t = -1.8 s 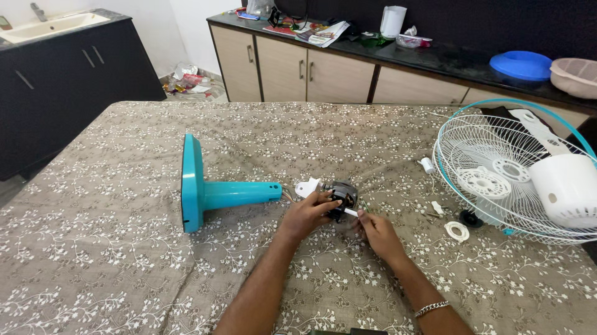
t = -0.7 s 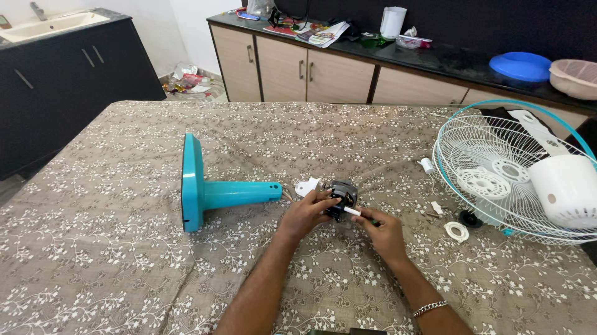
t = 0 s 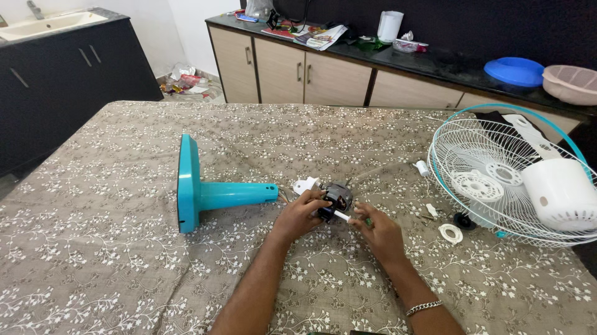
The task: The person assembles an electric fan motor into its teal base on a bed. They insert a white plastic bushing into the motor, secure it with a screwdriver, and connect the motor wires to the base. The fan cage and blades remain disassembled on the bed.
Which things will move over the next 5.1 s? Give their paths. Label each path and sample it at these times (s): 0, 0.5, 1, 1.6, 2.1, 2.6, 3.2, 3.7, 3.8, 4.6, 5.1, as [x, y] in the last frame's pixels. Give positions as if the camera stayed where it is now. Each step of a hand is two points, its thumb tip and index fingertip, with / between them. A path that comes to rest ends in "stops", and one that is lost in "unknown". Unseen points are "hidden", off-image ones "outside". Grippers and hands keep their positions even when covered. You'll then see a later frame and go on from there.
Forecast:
fan motor with white bracket: [335, 200] [332, 201] [337, 201] [334, 203] [329, 200] [323, 202] [331, 212] [331, 213] [330, 213] [333, 213] [342, 215]
green screwdriver: [366, 221] [371, 219] [421, 216] [414, 222] [407, 228] stops
left hand: [323, 221]/[328, 202] [320, 236]/[320, 211] [358, 226]/[323, 192] [341, 224]/[322, 190] [249, 195]/[245, 204] [243, 183]/[230, 187] [245, 196]/[248, 191] [248, 193]/[247, 190] [250, 193]/[248, 191] [294, 220]/[289, 187] [285, 234]/[287, 213]
right hand: [351, 222]/[355, 209] [364, 223]/[368, 213] [406, 217]/[415, 210] [391, 212]/[396, 213] [352, 208]/[361, 197] [314, 196]/[331, 177] [327, 213]/[326, 196] [325, 210]/[325, 195] [326, 209]/[324, 193] [333, 238]/[326, 194] [341, 242]/[338, 197]

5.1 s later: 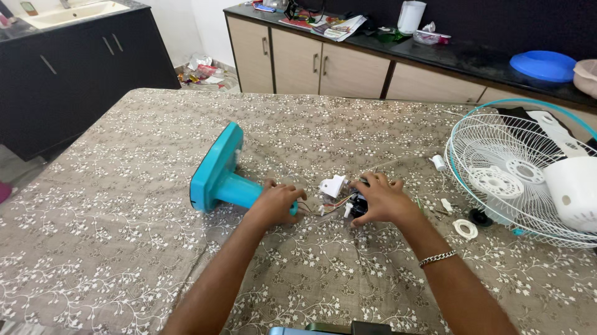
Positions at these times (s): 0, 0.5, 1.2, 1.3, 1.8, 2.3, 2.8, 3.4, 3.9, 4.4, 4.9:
fan motor with white bracket: [359, 200] [370, 194] [370, 194] [370, 194] [370, 194] [370, 194] [370, 194] [370, 194] [364, 200] [368, 202] [371, 201]
teal fan base: [231, 181] [230, 184] [256, 178] [256, 178] [258, 180] [259, 180] [255, 182] [257, 183] [262, 180] stops
left hand: [299, 220]/[302, 201] [250, 197]/[227, 203] [278, 192]/[279, 189] [279, 193]/[278, 189] [282, 195]/[274, 190] [284, 194]/[273, 189] [278, 192]/[274, 188] [282, 193]/[276, 187] [286, 193]/[262, 192] [322, 187]/[314, 175] [346, 189]/[336, 175]
right hand: [354, 231]/[354, 187] [315, 226]/[313, 202] [320, 210]/[309, 195] [328, 218]/[317, 196] [329, 210]/[325, 204] [332, 220]/[318, 197] [335, 211]/[321, 200] [345, 180]/[351, 167] [355, 185]/[376, 171] [362, 196]/[376, 186] [368, 197]/[377, 187]

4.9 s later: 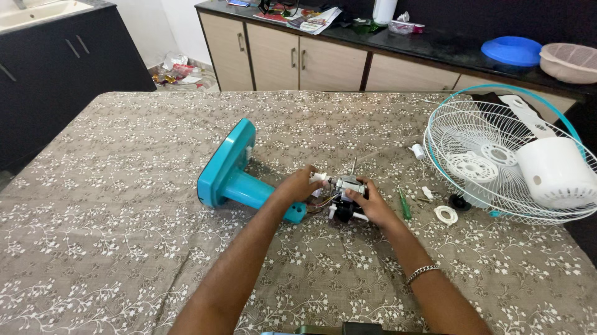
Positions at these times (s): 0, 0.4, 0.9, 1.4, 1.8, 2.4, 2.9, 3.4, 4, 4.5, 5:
fan motor with white bracket: [348, 195] [346, 196] [347, 196] [346, 196] [345, 196] [342, 198] [342, 202] [344, 198] [348, 197] [349, 193] [336, 204]
teal fan base: [237, 181] [237, 181] [237, 181] [237, 181] [237, 181] [237, 181] [237, 181] [237, 181] [238, 183] [232, 183] [214, 181]
left hand: [326, 184]/[316, 170] [327, 180]/[313, 173] [327, 177]/[311, 177] [329, 176]/[310, 176] [329, 183]/[312, 179] [326, 191]/[308, 175] [329, 194]/[311, 179] [323, 192]/[305, 170] [278, 199]/[269, 198] [274, 197]/[292, 193] [259, 184]/[272, 173]
right hand: [348, 190]/[356, 179] [348, 193]/[356, 181] [350, 193]/[356, 182] [350, 195]/[358, 182] [350, 196]/[358, 182] [346, 204]/[367, 174] [343, 206]/[350, 189] [345, 207]/[364, 177] [348, 197]/[359, 180] [373, 192]/[343, 188] [342, 200]/[334, 198]

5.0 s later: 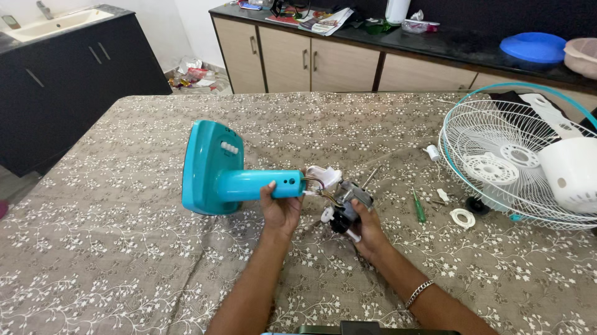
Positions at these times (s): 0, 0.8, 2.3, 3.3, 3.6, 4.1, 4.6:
fan motor with white bracket: [349, 205] [347, 211] [341, 214] [338, 213] [334, 216] [332, 221] [334, 234]
teal fan base: [229, 180] [215, 187] [204, 194] [212, 196] [220, 192] stops
left hand: [273, 182]/[287, 172] [270, 184]/[274, 177] [266, 190]/[265, 175] [276, 190]/[279, 179] [277, 189]/[284, 188] [282, 192]/[283, 187] [282, 197]/[280, 186]
right hand: [356, 201]/[348, 198] [360, 197]/[341, 202] [354, 199]/[336, 205] [350, 200]/[341, 202] [343, 204]/[348, 202] [318, 223]/[336, 202] [304, 220]/[307, 202]

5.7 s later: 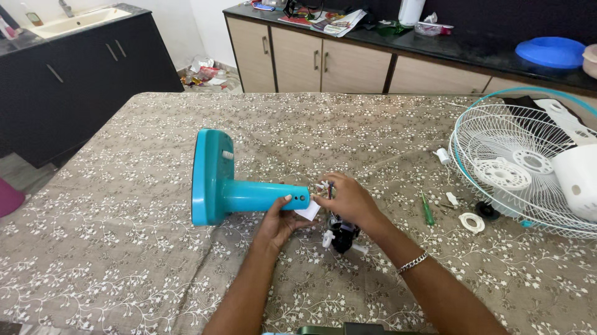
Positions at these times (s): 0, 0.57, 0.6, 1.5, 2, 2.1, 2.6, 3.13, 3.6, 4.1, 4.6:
fan motor with white bracket: [341, 232] [341, 232] [341, 232] [344, 224] [370, 214] [371, 213] [366, 213] [365, 210] stops
teal fan base: [232, 190] [232, 191] [232, 190] [235, 185] [255, 192] [255, 193] [256, 187] stops
left hand: [287, 196]/[300, 193] [288, 197]/[299, 190] [288, 198]/[299, 190] [295, 201]/[294, 186] [312, 209]/[316, 204] [313, 208]/[316, 203] [310, 204]/[315, 200] [302, 193]/[311, 193] [308, 191]/[313, 193] stops
right hand: [315, 201]/[326, 191] [318, 189]/[322, 184] [319, 187]/[323, 182] [343, 206]/[347, 193] [358, 178]/[358, 191] [357, 175]/[357, 188] [362, 178]/[359, 189] [366, 179]/[360, 189] [365, 181]/[360, 192] [371, 178]/[369, 184] [418, 178]/[422, 179]

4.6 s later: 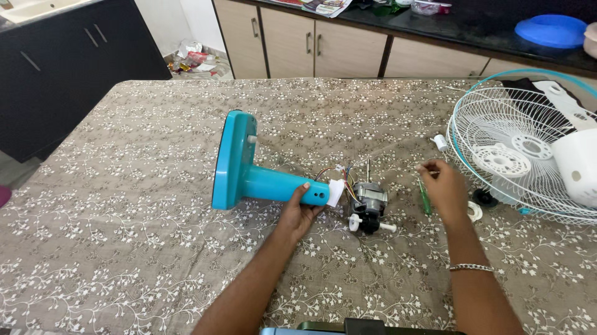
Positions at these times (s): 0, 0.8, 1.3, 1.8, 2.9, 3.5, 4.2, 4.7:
small white wing screw: [450, 189] [450, 189] [444, 185] [360, 174] [319, 192] [317, 196] stops
right hand: [419, 170]/[422, 171] [463, 196]/[462, 187] [442, 185]/[450, 184] [362, 183]/[359, 172] [321, 201]/[320, 188] [311, 210]/[328, 196] [311, 219]/[313, 189] [312, 219]/[312, 187]

